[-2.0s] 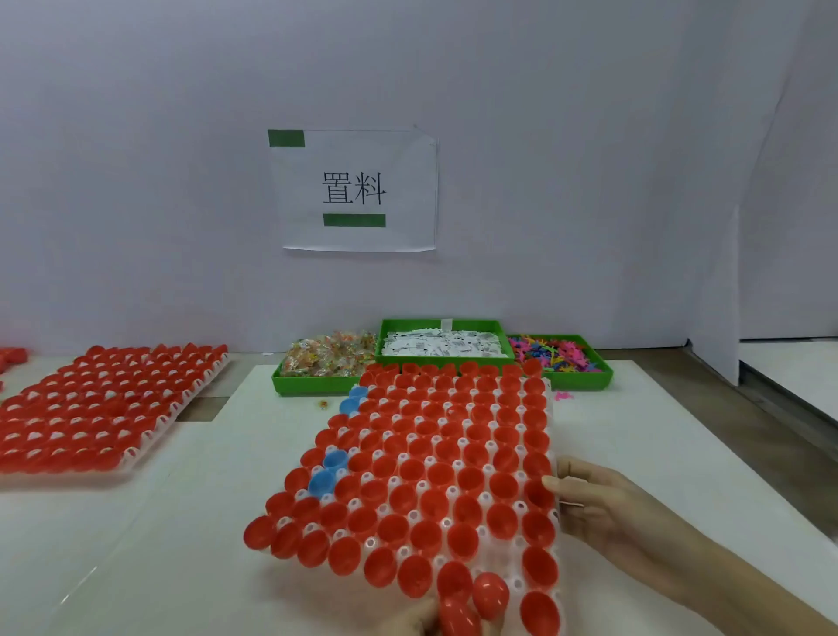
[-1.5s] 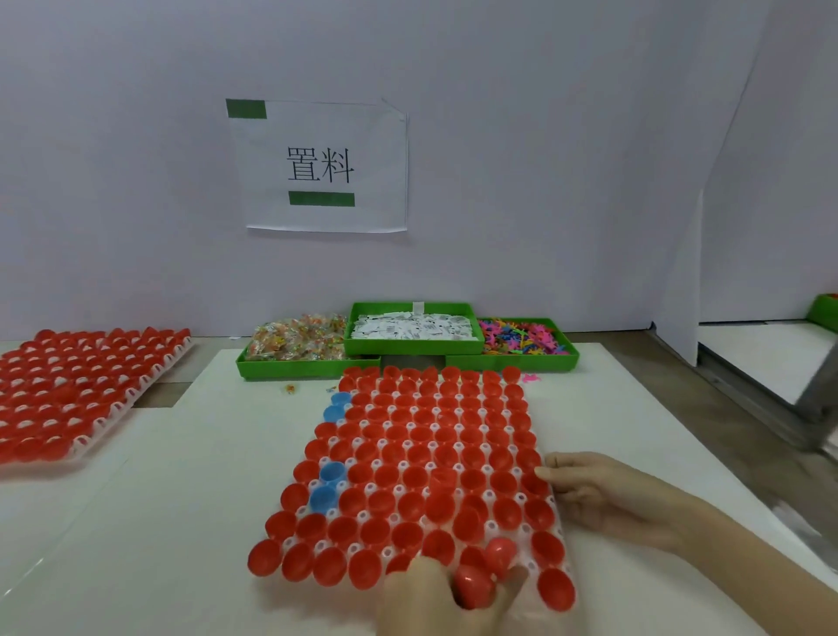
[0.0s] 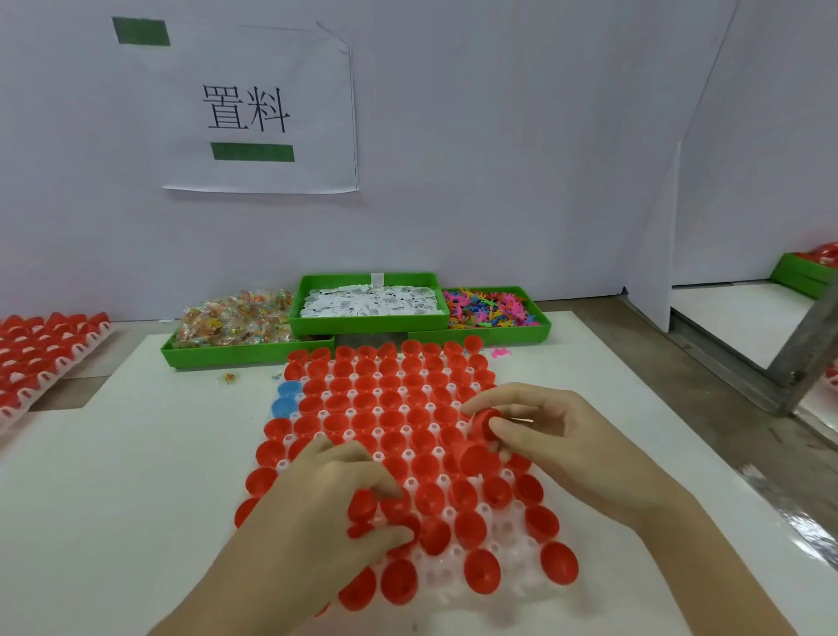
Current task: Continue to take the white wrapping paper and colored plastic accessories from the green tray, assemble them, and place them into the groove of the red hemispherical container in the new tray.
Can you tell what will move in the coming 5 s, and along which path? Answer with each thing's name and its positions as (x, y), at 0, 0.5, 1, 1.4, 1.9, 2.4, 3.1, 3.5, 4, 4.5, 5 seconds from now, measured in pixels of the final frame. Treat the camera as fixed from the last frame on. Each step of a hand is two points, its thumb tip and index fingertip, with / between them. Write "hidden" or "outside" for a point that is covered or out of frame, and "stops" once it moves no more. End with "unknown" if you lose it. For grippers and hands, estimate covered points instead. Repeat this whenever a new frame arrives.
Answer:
red plastic half shell: (486, 424) (514, 494) (505, 519) (506, 520) (489, 524) (472, 528) hidden hidden hidden hidden hidden
red plastic half shell: hidden (431, 537) (438, 534) (442, 536) (435, 538) (398, 537) hidden hidden hidden hidden hidden
small clear-wrapped colorful packet: hidden hidden hidden hidden hidden hidden hidden hidden hidden (270, 341) (284, 367)
right hand: (490, 418)/(467, 402) (504, 482)/(483, 484) (503, 514)/(497, 511) (513, 506)/(504, 512) (490, 527)/(492, 524) (486, 397)/(487, 407) (506, 351)/(496, 357) (522, 347)/(510, 348) (515, 342)/(502, 340) (510, 346)/(498, 342) (411, 292)/(400, 286)

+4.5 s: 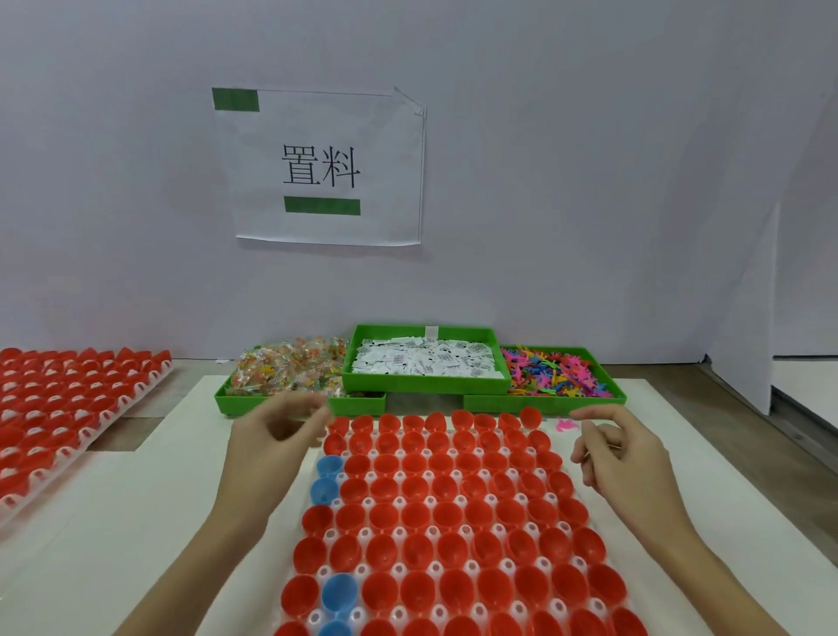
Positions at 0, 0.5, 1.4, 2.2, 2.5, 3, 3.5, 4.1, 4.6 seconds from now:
small clear-wrapped colorful packet: (325, 404) (335, 438) (346, 440) (393, 479) (387, 471) (364, 456) (363, 459) (360, 461) (345, 442)
folded white paper slip: hidden hidden (460, 356) (397, 468) (380, 462) (360, 447) (358, 449) (355, 447) (348, 435)
yellow plastic toy piece: hidden hidden hidden hidden hidden hidden hidden (541, 354) (342, 424)
left hand: (326, 408)/(325, 393) (338, 446)/(341, 435) (346, 447)/(348, 426) (396, 489)/(401, 459) (387, 481)/(385, 467) (361, 459)/(365, 437) (360, 461)/(363, 443) (358, 459)/(360, 426) (343, 450)/(343, 431)
right hand: (586, 427)/(573, 422) (472, 353)/(459, 345) (458, 352)/(459, 356) (414, 468)/(401, 466) (503, 396)/(490, 400) (568, 371)/(544, 364) (564, 374)/(565, 373) (548, 343)/(550, 344) (348, 419)/(347, 418)

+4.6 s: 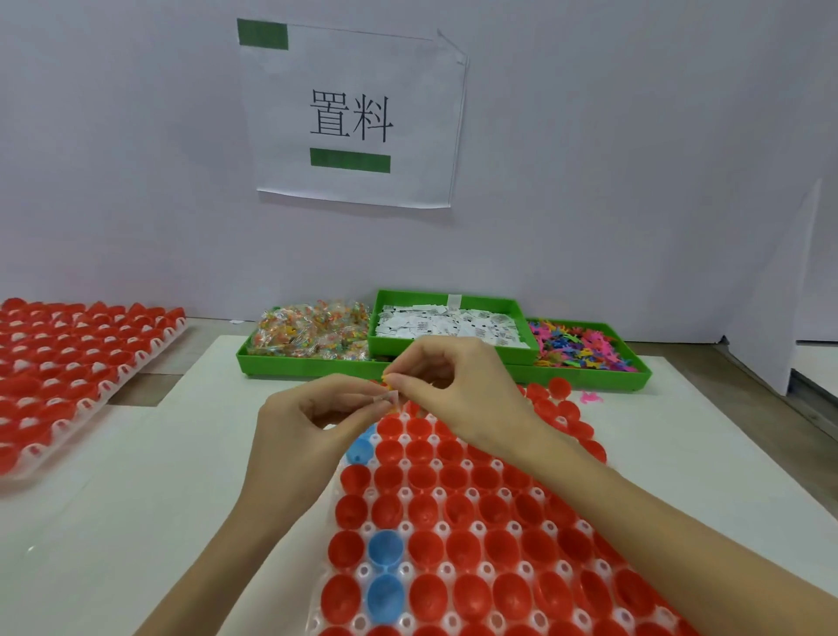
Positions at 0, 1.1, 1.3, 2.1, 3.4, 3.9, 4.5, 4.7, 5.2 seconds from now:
small clear-wrapped colorful packet: (393, 400) (386, 360) (389, 369) (362, 389) stops
folded white paper slip: (392, 395) (379, 355) (384, 365) (360, 387) hidden hidden hidden hidden hidden
yellow plastic toy piece: (388, 383) (387, 340) (391, 351) hidden (376, 377) stops
left hand: (387, 409)/(388, 390) (348, 397)/(366, 386) (356, 406)/(374, 384) (353, 402)/(374, 398) (353, 403)/(373, 388) (338, 400)/(357, 396) (326, 361)/(327, 344) (343, 339)/(349, 319) (346, 346)/(361, 334)
right hand: (391, 379)/(390, 377) (384, 348)/(389, 343) (386, 357)/(390, 352) (360, 377)/(366, 370) (369, 358)/(371, 361) (557, 350)/(539, 365) (591, 381)/(572, 400) stops

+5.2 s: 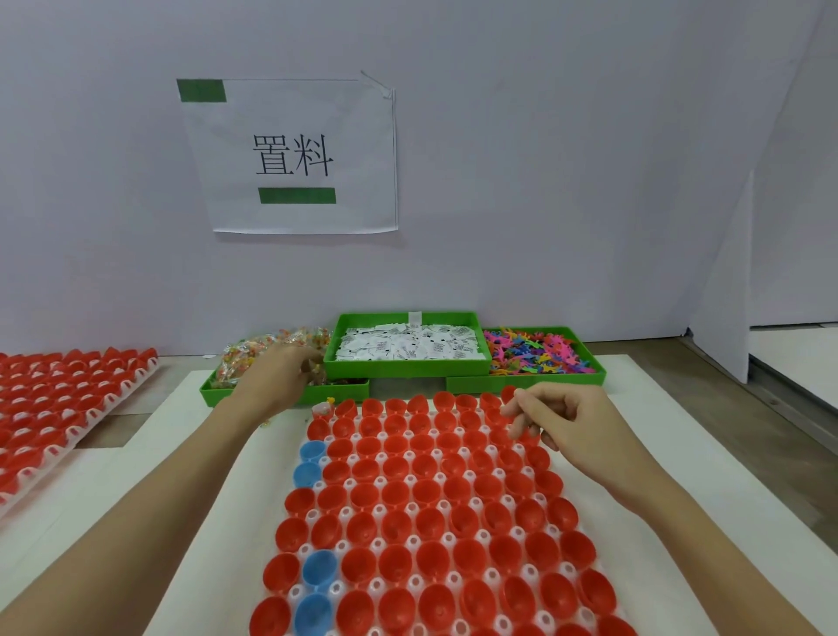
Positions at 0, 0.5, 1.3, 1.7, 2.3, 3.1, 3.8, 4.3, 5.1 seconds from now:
small clear-wrapped colorful packet: hidden (319, 373) (305, 426) (306, 421) (283, 412) (339, 433) (381, 481) (348, 450) (326, 434)
folded white paper slip: hidden hidden hidden hidden (441, 350) (399, 410) (384, 469) (346, 440) (323, 425)
left hand: (305, 372)/(320, 359) (309, 370)/(314, 377) (297, 431)/(301, 404) (296, 422)/(312, 412) (285, 415)/(294, 404) (336, 442)/(340, 428) (376, 482)/(385, 446) (345, 452)/(349, 431) (321, 436)/(326, 411)
right hand: (516, 390)/(503, 414) (516, 394)/(503, 418) (515, 397)/(502, 421) (477, 375)/(460, 374) (437, 353)/(439, 348) (413, 408)/(400, 413) (419, 456)/(401, 468) (540, 342)/(515, 334) (508, 336)/(511, 333)

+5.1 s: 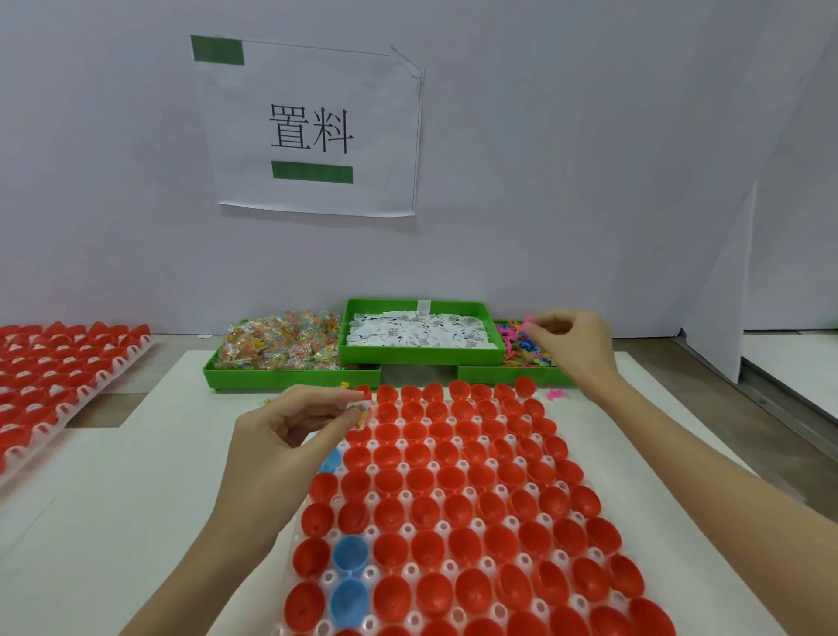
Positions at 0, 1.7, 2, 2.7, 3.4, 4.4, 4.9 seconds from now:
small clear-wrapped colorful packet: (268, 404) (268, 404) (268, 404) (268, 404) (268, 404) (259, 423) (254, 433)
small clear-wrapped colorful packet: (361, 417) (353, 386) (361, 392) stops
folded white paper slip: (359, 408) (350, 379) (359, 387) (358, 389) (358, 391) hidden hidden
pink plastic toy piece: (528, 323) (350, 365) (360, 374) hidden hidden (364, 384) (364, 384)
left hand: (357, 419)/(361, 394) (345, 417)/(377, 413) (351, 421)/(379, 416) (349, 424)/(379, 411) (352, 428)/(380, 413) (271, 416)/(281, 393) (266, 441)/(268, 432)
right hand: (525, 327)/(527, 325) (352, 372)/(354, 367) (359, 379)/(358, 371) (348, 361)/(378, 361) (363, 379)/(363, 383) (550, 379)/(527, 396) (550, 378)/(525, 393)

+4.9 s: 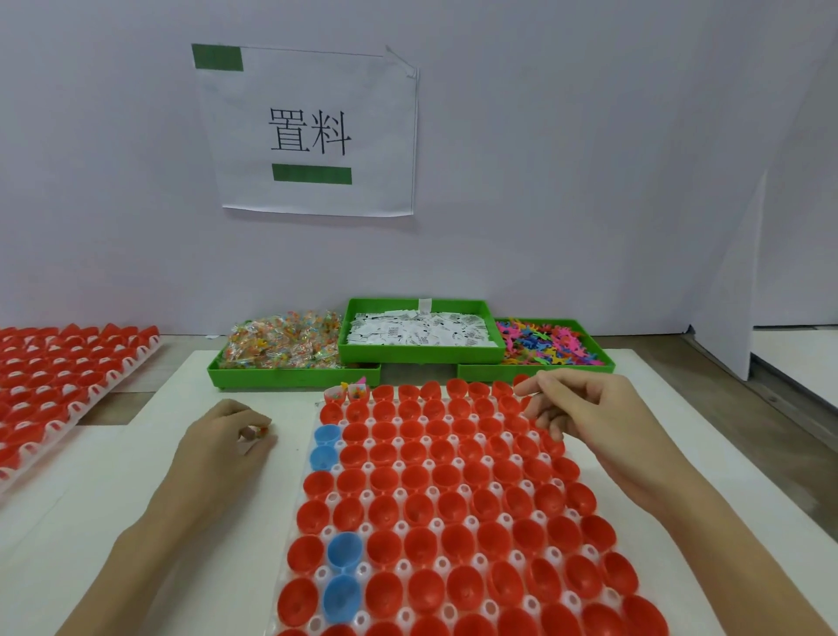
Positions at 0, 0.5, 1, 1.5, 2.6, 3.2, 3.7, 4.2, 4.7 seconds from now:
small clear-wrapped colorful packet: (255, 430) hidden hidden hidden (343, 396) (423, 465) (410, 456) (390, 441) (374, 430)
folded white paper slip: hidden hidden hidden hidden (479, 357) (417, 451) (403, 461) (381, 442) (370, 437)
left hand: (267, 439)/(269, 429) (252, 436)/(285, 419) (302, 405)/(313, 390) (315, 444)/(338, 412) (336, 418)/(340, 378) (418, 478)/(417, 462) (408, 465)/(410, 441) (388, 450)/(388, 431) (373, 436)/(372, 420)
right hand: (544, 375)/(518, 390) (534, 381)/(509, 397) (502, 357)/(483, 357) (441, 338)/(440, 329) (486, 350)/(468, 348) (429, 459)/(426, 452) (452, 444)/(430, 444) (557, 363)/(537, 360) (556, 350)/(538, 340)

